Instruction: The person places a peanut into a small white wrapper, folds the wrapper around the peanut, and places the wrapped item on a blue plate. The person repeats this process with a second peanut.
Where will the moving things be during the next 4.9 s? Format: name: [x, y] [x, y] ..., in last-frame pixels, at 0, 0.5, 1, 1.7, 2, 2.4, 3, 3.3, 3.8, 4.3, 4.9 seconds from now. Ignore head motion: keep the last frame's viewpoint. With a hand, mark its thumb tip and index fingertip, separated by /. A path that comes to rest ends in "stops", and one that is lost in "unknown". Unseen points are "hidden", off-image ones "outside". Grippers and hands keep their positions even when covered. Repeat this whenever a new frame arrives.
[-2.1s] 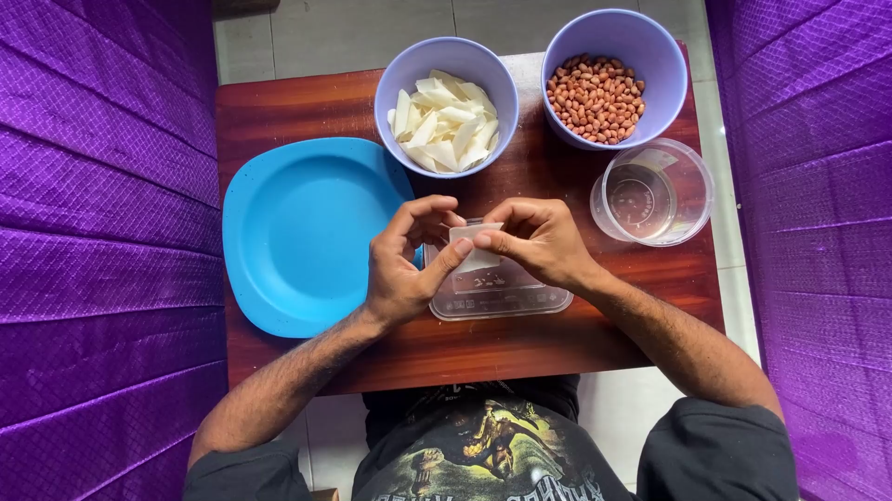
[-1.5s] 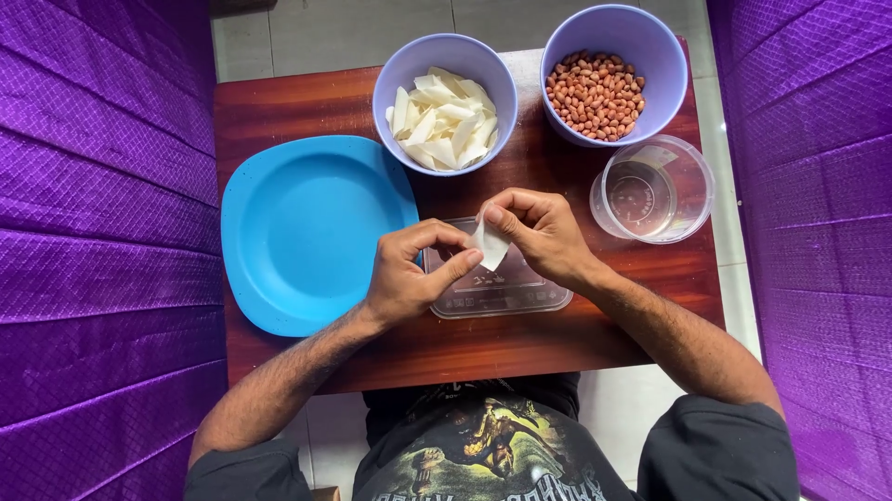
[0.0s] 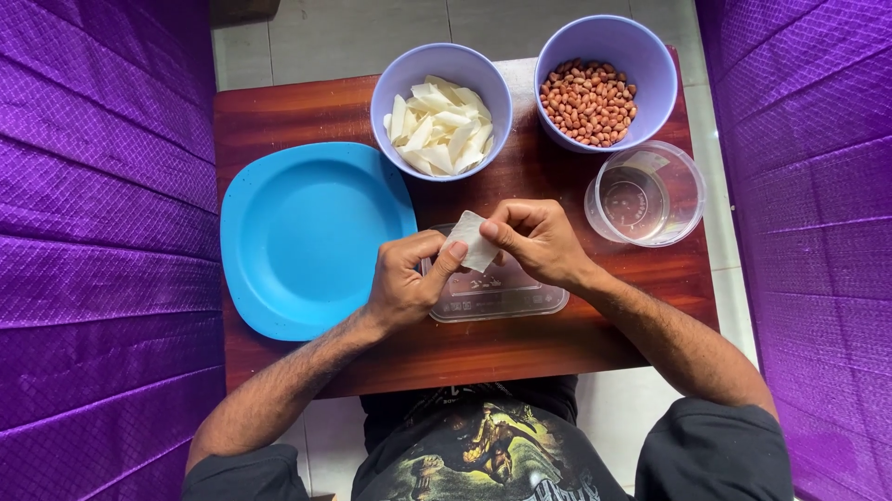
small white wrapper: [472, 241] [477, 239] [471, 225] [471, 244] [471, 248] [476, 251] [482, 232] [470, 249] [471, 238] [465, 224] [463, 225]
left hand: [463, 243]/[458, 270] [470, 248]/[467, 267] [468, 245]/[457, 264] [469, 248]/[463, 261] [461, 246]/[460, 261] [463, 247]/[460, 262] [463, 242]/[461, 247] [460, 236]/[449, 207] [458, 235]/[466, 216] [468, 243]/[461, 202] [467, 242]/[456, 196]
right hand: [479, 227]/[484, 246] [480, 209]/[482, 228] [478, 232]/[477, 228] [474, 230]/[486, 247] [469, 232]/[468, 238] [470, 236]/[460, 229] [494, 204]/[485, 185] [475, 237]/[469, 211] [484, 225]/[475, 226] [477, 243]/[463, 214] [477, 239]/[466, 190]

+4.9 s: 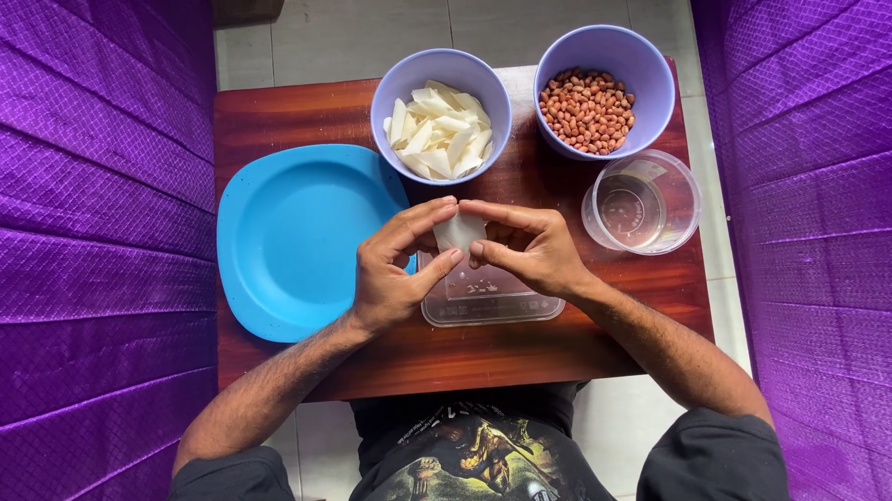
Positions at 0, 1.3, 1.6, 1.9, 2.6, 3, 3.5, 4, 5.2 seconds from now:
small white wrapper: [460, 234] [472, 238] [467, 228] [470, 234] [465, 232] [464, 232] [466, 250] [482, 257] [484, 274]
left hand: [463, 251]/[453, 206] [460, 251]/[457, 216] [457, 248]/[448, 210] [460, 255]/[451, 228] [464, 251]/[457, 223] [465, 254]/[456, 224] [460, 251]/[441, 219] [469, 266]/[461, 242] [492, 302]/[468, 282]
right hand: [473, 249]/[463, 200] [482, 224]/[483, 200] [479, 231]/[481, 196] [486, 219]/[486, 193] [477, 233]/[475, 197] [484, 219]/[480, 214] [473, 237]/[472, 215] [498, 246]/[474, 216] [602, 139]/[591, 115]

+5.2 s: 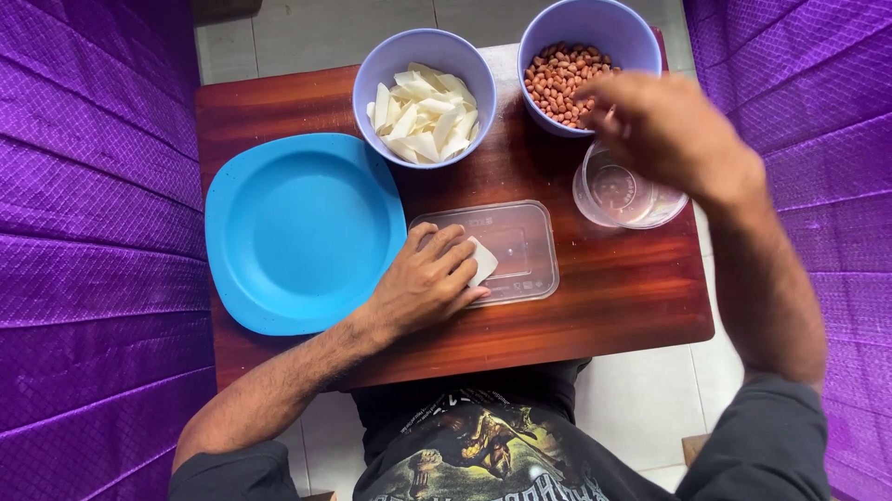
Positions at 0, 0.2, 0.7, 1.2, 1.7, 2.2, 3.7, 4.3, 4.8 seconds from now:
reddish-brown peanut: hidden hidden hidden hidden hidden hidden hidden [563, 74] [516, 148]
left hand: [489, 287]/[465, 268] [490, 287]/[466, 267] [492, 287]/[468, 273] [508, 253]/[494, 230] [583, 112]/[560, 94] [573, 101]/[555, 97] [560, 88]/[536, 87] [490, 210]/[474, 210] [460, 278]/[455, 270]
right hand: [591, 118]/[580, 94] [622, 60]/[599, 61] [586, 90]/[578, 83] [600, 59]/[585, 56] [609, 46]/[596, 47] [593, 69]/[603, 78] [565, 91]/[570, 117] [566, 79]/[569, 79] [521, 154]/[508, 141]

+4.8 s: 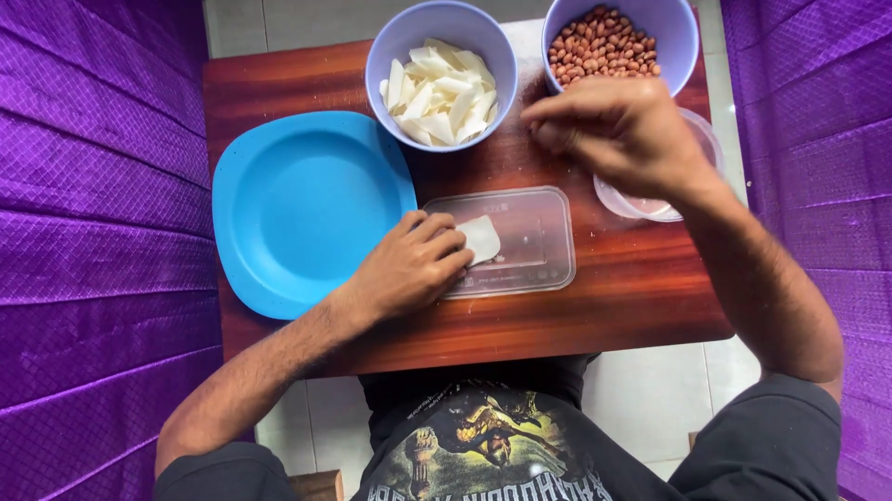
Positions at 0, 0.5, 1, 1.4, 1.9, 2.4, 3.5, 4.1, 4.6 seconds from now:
small white wrapper: [478, 239] [475, 233] [483, 216] stops
reddish-brown peanut: [534, 127] [484, 250] hidden hidden hidden hidden hidden hidden hidden
left hand: [470, 264]/[464, 256] [471, 257]/[464, 247] [468, 251]/[469, 237] [471, 245]/[472, 237] stops
right hand: [539, 134]/[525, 120] [496, 251]/[486, 246] [501, 240]/[496, 237] [499, 235]/[494, 237] [498, 239]/[495, 239] [491, 240]/[493, 238] stops

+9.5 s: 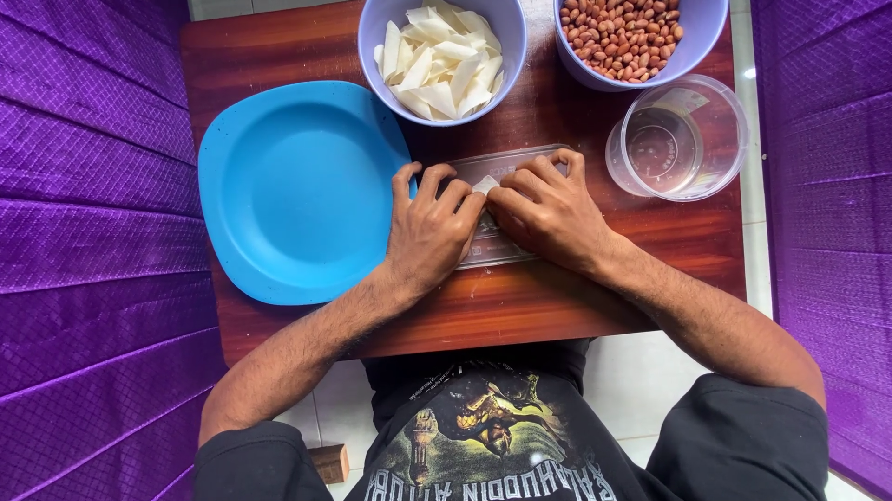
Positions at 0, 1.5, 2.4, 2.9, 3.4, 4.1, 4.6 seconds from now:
small white wrapper: [485, 186] [481, 201] [485, 201] [476, 207] [472, 203] [471, 209] [486, 184]
blue plastic plate: [307, 192] [295, 190] [293, 189] [294, 191] [272, 191] stops
purple bowl of white wrapped pieces: [442, 47] [442, 47] [442, 47] [442, 47] [442, 47] [446, 27] [448, 28]
left hand: [477, 204]/[475, 205] [473, 212]/[468, 210] [477, 208]/[472, 210] [456, 204]/[448, 189] [437, 189]/[423, 179] [436, 104]/[422, 105] [498, 231]/[491, 219]
right hand: [503, 197]/[494, 197] [496, 206]/[491, 204] [496, 203]/[493, 203] [493, 205]/[492, 203] [494, 202]/[495, 202] [483, 202]/[495, 207] [502, 193]/[500, 186]

